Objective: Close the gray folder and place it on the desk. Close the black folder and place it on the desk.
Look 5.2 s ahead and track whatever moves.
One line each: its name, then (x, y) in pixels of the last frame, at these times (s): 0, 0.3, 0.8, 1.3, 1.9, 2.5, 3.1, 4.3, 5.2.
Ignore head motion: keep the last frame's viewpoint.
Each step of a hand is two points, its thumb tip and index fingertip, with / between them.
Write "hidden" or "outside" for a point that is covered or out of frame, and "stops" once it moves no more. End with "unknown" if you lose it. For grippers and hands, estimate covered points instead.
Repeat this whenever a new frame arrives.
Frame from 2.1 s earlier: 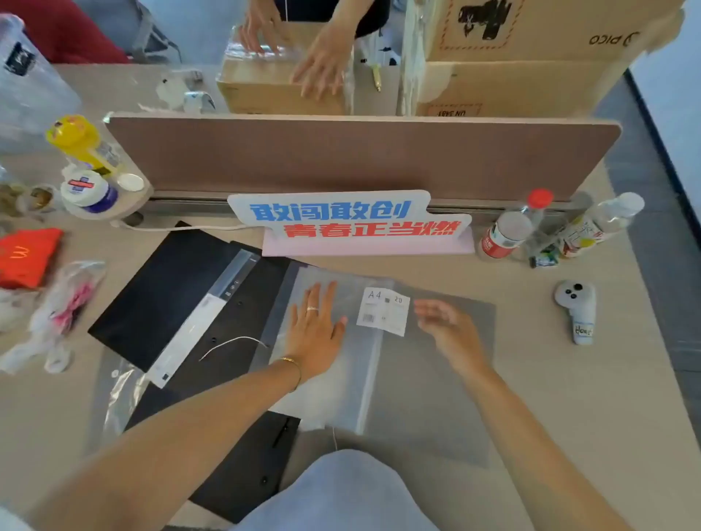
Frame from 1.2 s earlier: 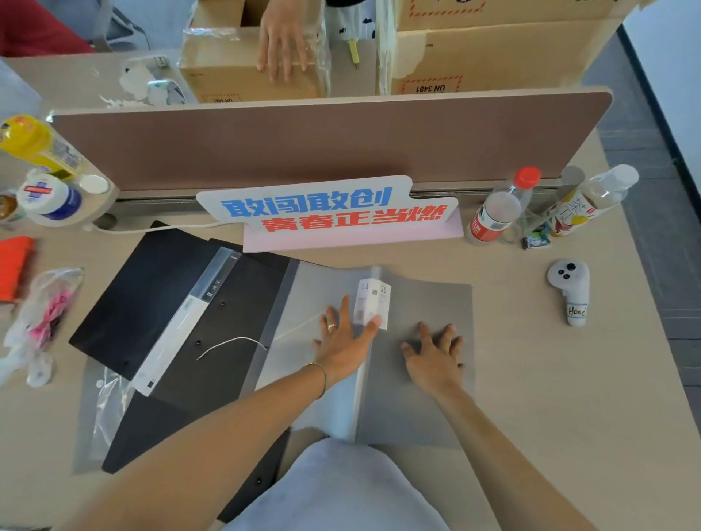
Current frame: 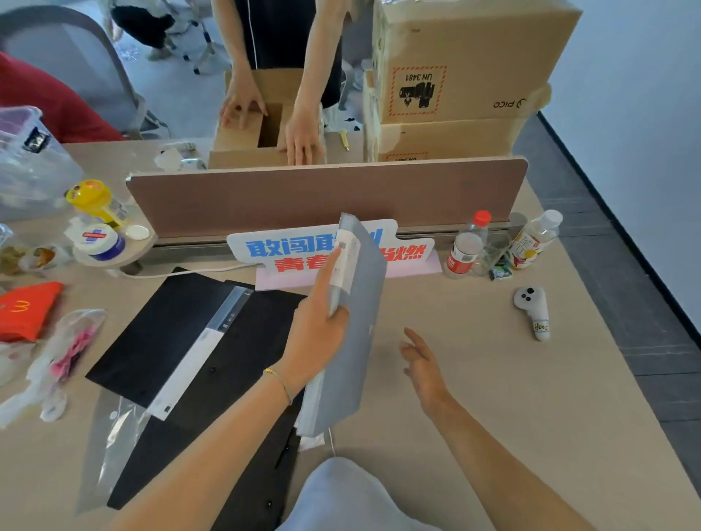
translucent gray folder: (350, 334) (374, 340) (421, 354) (433, 350) (435, 349) (435, 356) stops
black folder with white spine label: (199, 353) (199, 353) (199, 353) (199, 353) (199, 353) (199, 353) (219, 355) (266, 352) (282, 322)
left hand: (345, 305)/(332, 254) (346, 304)/(324, 257) (389, 340)/(370, 295) (403, 345)/(396, 315) (403, 337)/(388, 308) (304, 362)/(284, 334) (184, 418)/(163, 398) (203, 370)/(200, 369) (207, 326)/(193, 314)
right hand: (402, 350)/(403, 331) (422, 337)/(415, 331) (459, 351)/(477, 314) (470, 352)/(473, 325) (470, 350)/(470, 330) (371, 373)/(368, 346) (306, 397)/(308, 375) (349, 361)/(342, 347) (335, 330)/(320, 314)

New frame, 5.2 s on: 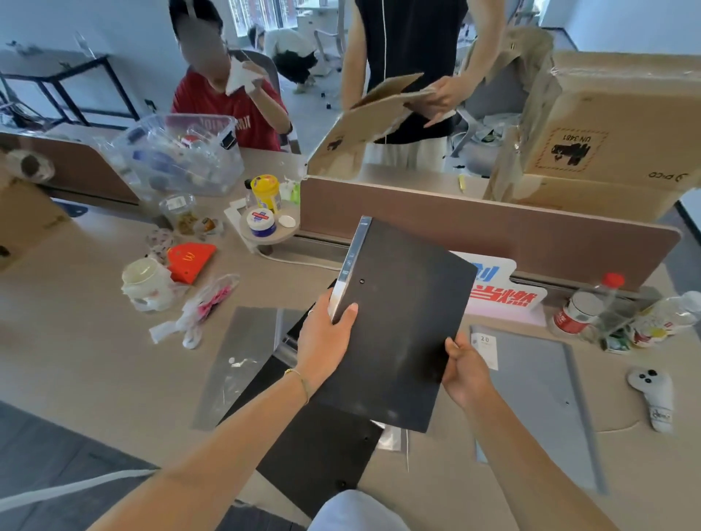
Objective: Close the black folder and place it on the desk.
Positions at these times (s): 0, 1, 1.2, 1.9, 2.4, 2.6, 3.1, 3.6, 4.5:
black folder with white spine label: (394, 323) (442, 301) (424, 322) (428, 323) (444, 345) (454, 339) (464, 342) (515, 376) (526, 405)
left hand: (353, 302)/(338, 291) (442, 351)/(441, 322) (429, 341)/(435, 322) (380, 295)/(362, 262) (432, 306)/(448, 280) (430, 308)/(435, 286) (421, 328)/(413, 321) (466, 350)/(459, 337) (475, 382)/(484, 377)
right hand: (444, 343)/(435, 324) (434, 323)/(438, 309) (453, 328)/(448, 315) (486, 318)/(488, 298) (452, 315)/(448, 291) (461, 318)/(468, 288) (521, 370)/(552, 369) (590, 386)/(585, 361) (592, 411)/(582, 385)

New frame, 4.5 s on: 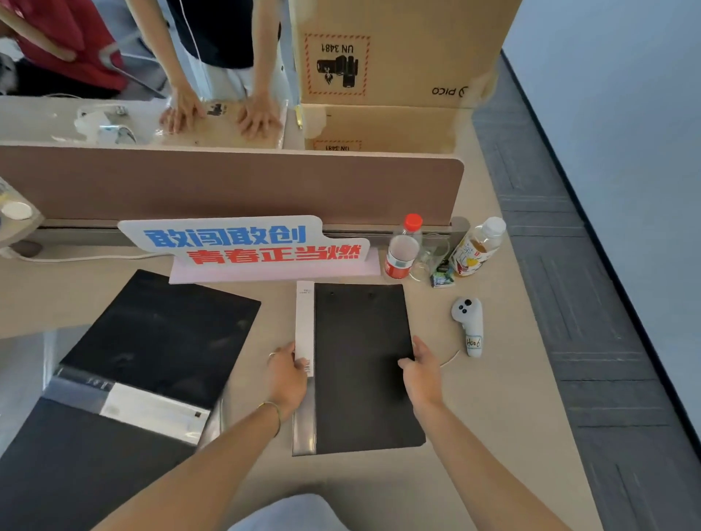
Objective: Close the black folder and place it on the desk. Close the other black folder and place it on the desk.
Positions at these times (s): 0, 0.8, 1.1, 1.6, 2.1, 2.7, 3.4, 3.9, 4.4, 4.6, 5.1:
black folder with white spine label: (357, 367) (362, 368) (362, 366) (372, 358) stops
black folder with white spine label: (129, 405) (129, 405) (129, 405) (129, 405) (134, 407) (140, 405) (80, 389) (82, 395) (65, 371) (84, 346) (149, 329)
left hand: (298, 361)/(308, 353) (310, 358)/(307, 347) (302, 344)/(299, 333) (172, 350)/(179, 334) (63, 377)/(79, 362) (58, 378)/(65, 360) outside (39, 335)/(41, 308) (89, 334)/(78, 315) (47, 308)/(41, 296) (54, 288)/(67, 280)
right hand: (404, 364)/(397, 338) (406, 368)/(407, 336) (392, 358)/(401, 327) (274, 357)/(287, 324) (203, 410)/(229, 373) (186, 432)/(210, 392) (179, 354)/(177, 325) (128, 306)/(121, 294) (113, 294)/(112, 277) (182, 295)/(182, 267) (238, 320)/(243, 312)

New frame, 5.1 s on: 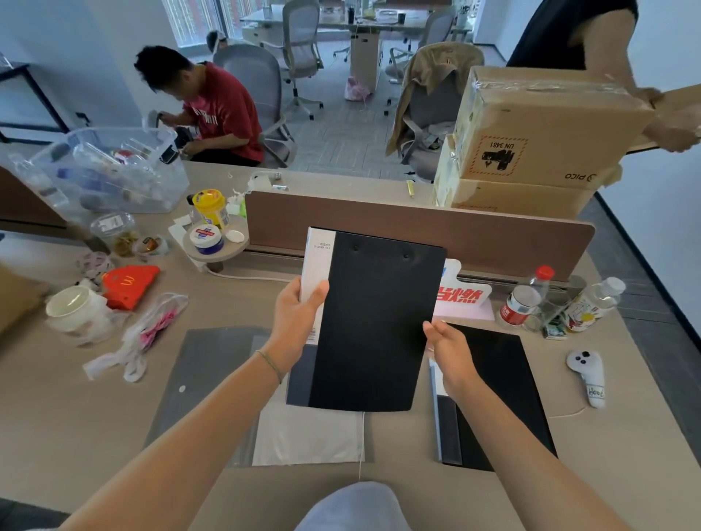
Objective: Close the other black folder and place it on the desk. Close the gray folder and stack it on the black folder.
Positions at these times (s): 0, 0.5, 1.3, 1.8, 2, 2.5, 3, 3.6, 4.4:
black folder with white spine label: (367, 321) (432, 336) (498, 405) (492, 400) (488, 397) (490, 396) (488, 390) stops
left hand: (323, 281)/(320, 279) (389, 301)/(378, 288) (455, 367)/(443, 354) (465, 361)/(448, 345) (463, 362)/(447, 347) (463, 361)/(448, 346) (457, 343)/(449, 319) (329, 358)/(318, 332) (204, 412)/(200, 394)
right hand: (424, 326)/(421, 323) (492, 329)/(481, 331) (559, 398)/(557, 378) (534, 395)/(538, 375) (529, 394)/(536, 375) (526, 394)/(535, 373) (510, 361)/(521, 332) (390, 358)/(393, 323) (295, 400)/(292, 369)

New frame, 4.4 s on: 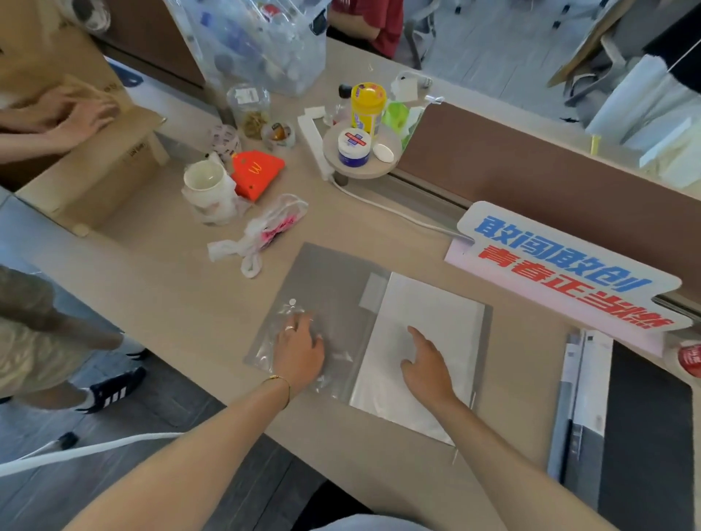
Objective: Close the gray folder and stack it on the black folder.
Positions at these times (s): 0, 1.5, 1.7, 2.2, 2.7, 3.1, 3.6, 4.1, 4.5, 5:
translucent gray folder: (370, 339) (396, 346) (417, 354) (430, 359) (424, 360) (431, 359) (455, 352) (568, 394) (621, 430) (610, 435)
left hand: (316, 338)/(312, 317) (351, 304)/(354, 319) (395, 317)/(409, 323) (473, 374)/(467, 360) (407, 340)/(393, 319) (408, 329)/(406, 316) (444, 330)/(444, 301) (554, 360)/(575, 340) (598, 396)/(605, 369) (584, 402)/(590, 375)
right hand: (409, 364)/(411, 329) (411, 372)/(420, 340) (442, 378)/(448, 351) (521, 390)/(522, 364) (473, 390)/(472, 364) (473, 398)/(472, 371) (523, 408)/(525, 378) (683, 451)/(670, 433) outside outside

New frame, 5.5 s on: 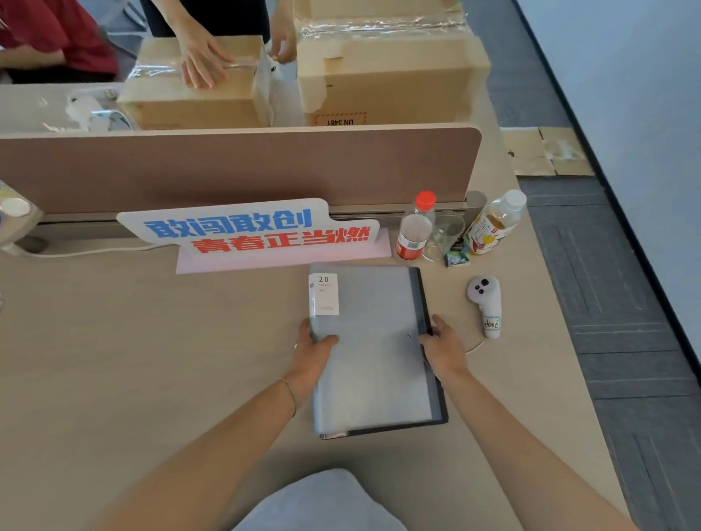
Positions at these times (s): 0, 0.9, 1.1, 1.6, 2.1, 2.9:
black folder with white spine label: (424, 339) (402, 314) (390, 253) (363, 252) (377, 326) (371, 352)
translucent gray folder: (372, 348) (371, 330) (377, 306) (350, 299) (309, 323) (309, 318)
left hand: (338, 338)/(320, 323) (338, 337)/(323, 301) (307, 334)/(295, 295) (292, 314)/(288, 288) (271, 318)/(267, 307) (271, 307)/(261, 289)
right hand: (425, 339)/(425, 322) (434, 310)/(417, 310) (442, 288)/(431, 279) (422, 272)/(409, 270) (372, 288)/(358, 289) (359, 297)/(366, 279)

